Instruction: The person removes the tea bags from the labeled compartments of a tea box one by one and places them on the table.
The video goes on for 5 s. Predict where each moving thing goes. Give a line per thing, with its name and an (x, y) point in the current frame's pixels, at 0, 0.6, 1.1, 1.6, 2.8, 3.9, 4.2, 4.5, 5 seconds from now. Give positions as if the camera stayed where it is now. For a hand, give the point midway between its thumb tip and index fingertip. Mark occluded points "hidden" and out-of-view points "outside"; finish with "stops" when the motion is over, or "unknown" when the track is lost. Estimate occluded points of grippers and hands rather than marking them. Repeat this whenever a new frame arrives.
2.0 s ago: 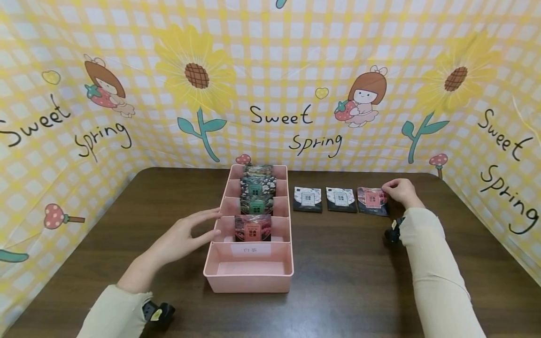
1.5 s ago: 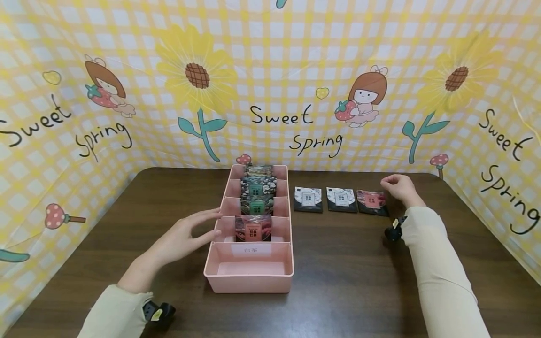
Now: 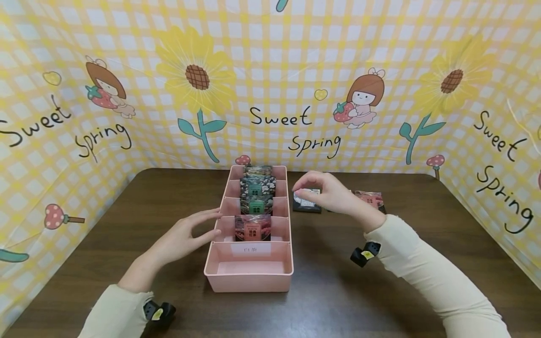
red tea bag: (253, 230) (253, 230) (253, 230) (253, 230) (262, 215) (289, 203) (294, 202) (305, 204) (317, 211)
right hand: (286, 191) (261, 210) (259, 213) (260, 217) (271, 202) (299, 189) (307, 189) (318, 192) (328, 197)

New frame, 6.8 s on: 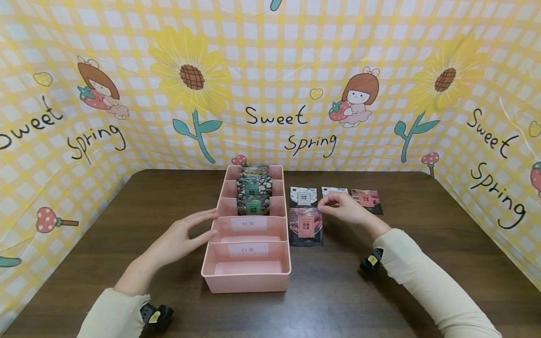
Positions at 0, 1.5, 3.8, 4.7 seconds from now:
right hand: (309, 208) (306, 210) (268, 185) (257, 194)

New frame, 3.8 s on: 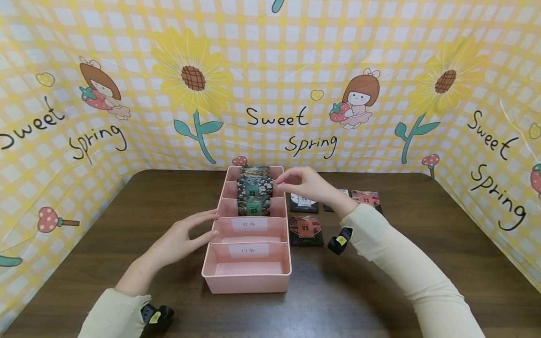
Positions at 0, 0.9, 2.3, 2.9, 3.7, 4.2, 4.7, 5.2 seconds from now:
green tea bag: (254, 207) (254, 207) (257, 198) (265, 194) (288, 194) (303, 199) (320, 204) (335, 214)
right hand: (268, 185) (258, 195) (261, 183) (270, 178) (295, 179) (310, 184) (326, 189) (340, 198)

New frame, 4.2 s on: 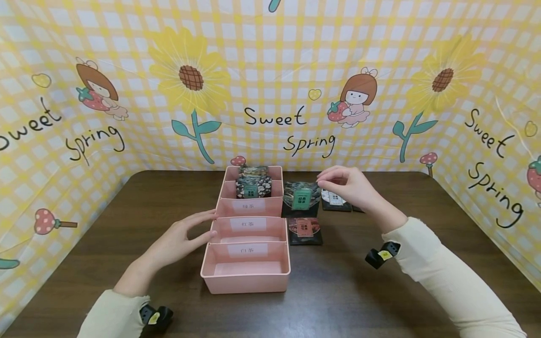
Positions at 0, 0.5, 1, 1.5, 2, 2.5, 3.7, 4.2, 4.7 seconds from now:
green tea bag: (302, 198) (320, 203) (335, 213) (344, 219) (345, 224) (342, 225) (341, 227) (338, 230) (338, 230)
right hand: (308, 183) (325, 188) (339, 197) (348, 204) (348, 209) (344, 209) (338, 210) (338, 202) (329, 194)

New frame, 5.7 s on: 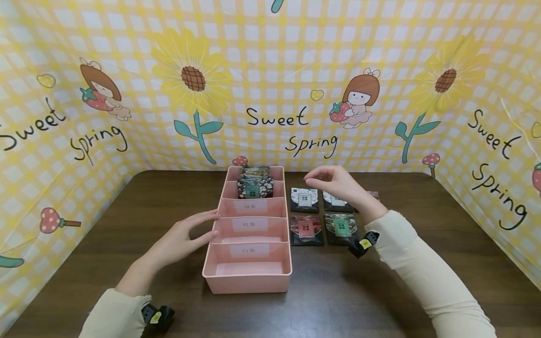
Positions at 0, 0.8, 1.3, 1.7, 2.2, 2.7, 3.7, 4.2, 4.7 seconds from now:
dark floral tea bag with teal label: (254, 190) (254, 190) (254, 190) (254, 190) (254, 191) (254, 191) (255, 183) (259, 176) (268, 175)
right hand: (297, 181) (265, 172) (258, 177) (258, 179) (258, 181) (258, 184) (262, 175) (269, 168) (279, 166)

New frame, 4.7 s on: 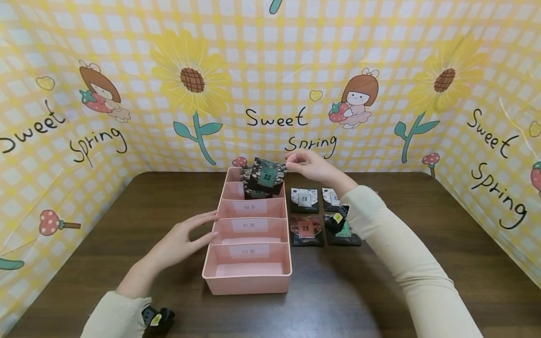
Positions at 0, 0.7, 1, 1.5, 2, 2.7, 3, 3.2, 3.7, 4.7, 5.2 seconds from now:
dark floral tea bag with teal label: (267, 176) (290, 176) (300, 176) (317, 181) (334, 190) (355, 202) (361, 208) (365, 211) (373, 217) (382, 224) (380, 225)
right hand: (278, 166) (301, 166) (312, 167) (328, 171) (342, 177) (360, 188) (367, 195) (372, 198) (378, 201) (385, 209) (381, 207)

